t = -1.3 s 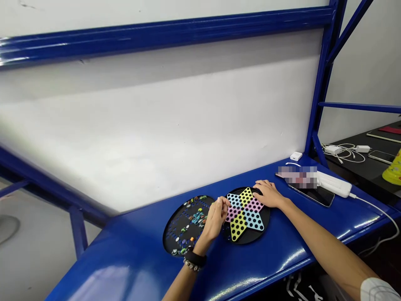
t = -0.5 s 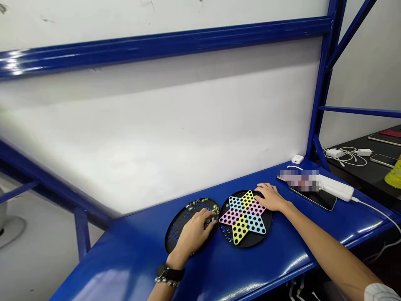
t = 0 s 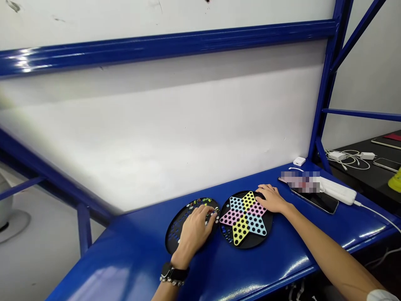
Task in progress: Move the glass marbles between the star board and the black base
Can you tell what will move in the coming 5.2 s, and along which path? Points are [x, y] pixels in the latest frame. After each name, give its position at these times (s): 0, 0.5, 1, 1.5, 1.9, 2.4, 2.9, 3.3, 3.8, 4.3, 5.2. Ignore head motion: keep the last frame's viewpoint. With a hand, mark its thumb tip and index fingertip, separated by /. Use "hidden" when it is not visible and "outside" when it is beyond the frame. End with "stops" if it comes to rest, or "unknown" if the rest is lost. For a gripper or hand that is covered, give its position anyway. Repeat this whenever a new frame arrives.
handful of light blue glass marbles: [201, 220] [201, 220] [199, 224] [202, 219] [201, 219] [203, 220] [203, 217] hidden hidden hidden [251, 242]
left hand: [215, 214]/[215, 213] [212, 232]/[216, 230] [194, 227]/[202, 212] [203, 220]/[203, 215] [202, 219]/[202, 221] [201, 227]/[204, 219] [201, 216]/[202, 219] [249, 238]/[249, 238] [255, 241]/[253, 234] [266, 239]/[259, 232] [207, 208]/[210, 205]

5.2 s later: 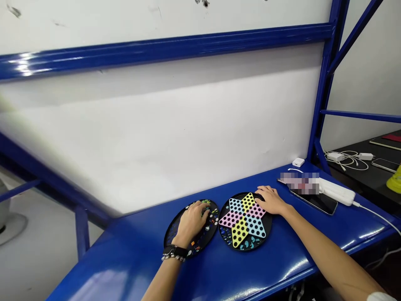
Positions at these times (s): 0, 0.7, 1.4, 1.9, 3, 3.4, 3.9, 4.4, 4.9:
left hand: [207, 210]/[210, 207] [199, 208]/[198, 202] [199, 211]/[201, 210] [250, 241]/[253, 244] [187, 252]/[190, 244] [176, 254]/[182, 250] [168, 244]/[171, 239] [179, 232]/[182, 232] [208, 224]/[209, 227]

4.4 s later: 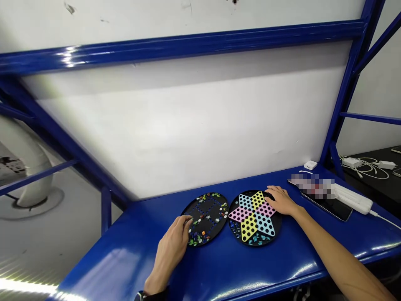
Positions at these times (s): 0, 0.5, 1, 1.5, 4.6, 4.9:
left hand: [190, 220]/[192, 220] [217, 216]/[218, 219] [222, 220]/[219, 224] [219, 221]/[217, 225] [199, 200]/[199, 200] [202, 199]/[202, 202]
right hand: [266, 197]/[264, 193] [266, 197]/[264, 193] [266, 197]/[264, 193] [266, 197]/[264, 193] [254, 184]/[252, 189] [255, 184]/[252, 189]

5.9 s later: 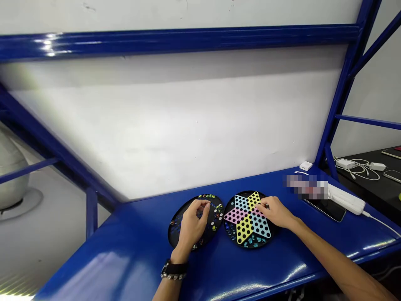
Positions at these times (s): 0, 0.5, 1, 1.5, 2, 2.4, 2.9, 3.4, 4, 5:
handful of white glass marbles: [266, 207] [265, 216] [265, 217] [266, 217] [272, 227] stops
left hand: [209, 204]/[210, 205] [208, 205]/[211, 207] [204, 205]/[209, 207] [201, 203]/[207, 207] [193, 204]/[199, 207] [214, 218]/[217, 207] [205, 215]/[211, 207] [212, 210]/[215, 200] [202, 219]/[205, 213] [193, 213]/[194, 216]
right hand: [255, 204]/[269, 212] [260, 210]/[267, 220] [259, 212]/[268, 221] [259, 211]/[268, 221] [267, 201]/[273, 216] [265, 203]/[272, 219] [265, 204]/[273, 218] [265, 204]/[274, 217] [265, 205]/[273, 219] [263, 207]/[274, 219]

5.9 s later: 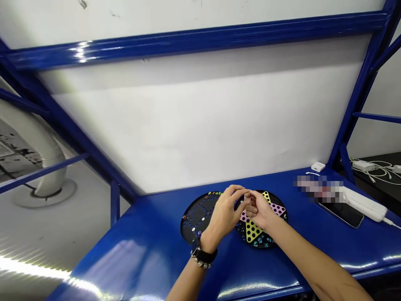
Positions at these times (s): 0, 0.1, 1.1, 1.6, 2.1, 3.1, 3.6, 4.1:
handful of red glass marbles: [250, 200] [251, 199] [258, 196] [256, 198] [255, 199] [271, 188] [271, 188] hidden
left hand: [247, 198]/[252, 191] [216, 197]/[219, 191] [211, 192]/[212, 190] [214, 190]/[214, 190] [251, 199]/[253, 198] [209, 194]/[213, 198] [207, 194]/[211, 199] [197, 199]/[201, 202]

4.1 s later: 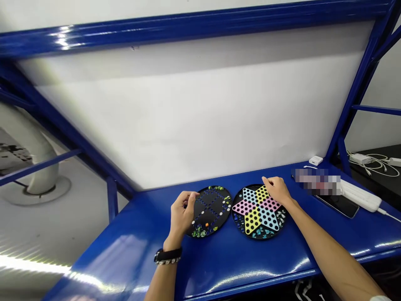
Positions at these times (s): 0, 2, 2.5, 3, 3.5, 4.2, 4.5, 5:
handful of yellow glass marbles: [222, 191] hidden [265, 189] [265, 189] [260, 195] hidden hidden hidden
left hand: [195, 194]/[198, 198] [264, 189]/[264, 190] [226, 197]/[226, 198] [213, 188]/[214, 188] [261, 193]/[267, 189] [214, 190]/[217, 191] stops
right hand: [263, 178]/[274, 188] [257, 180]/[261, 188] [260, 177]/[266, 186] [260, 178]/[264, 187] [256, 179]/[258, 192] [241, 171]/[252, 178] [237, 175]/[248, 183] [239, 177]/[250, 186]

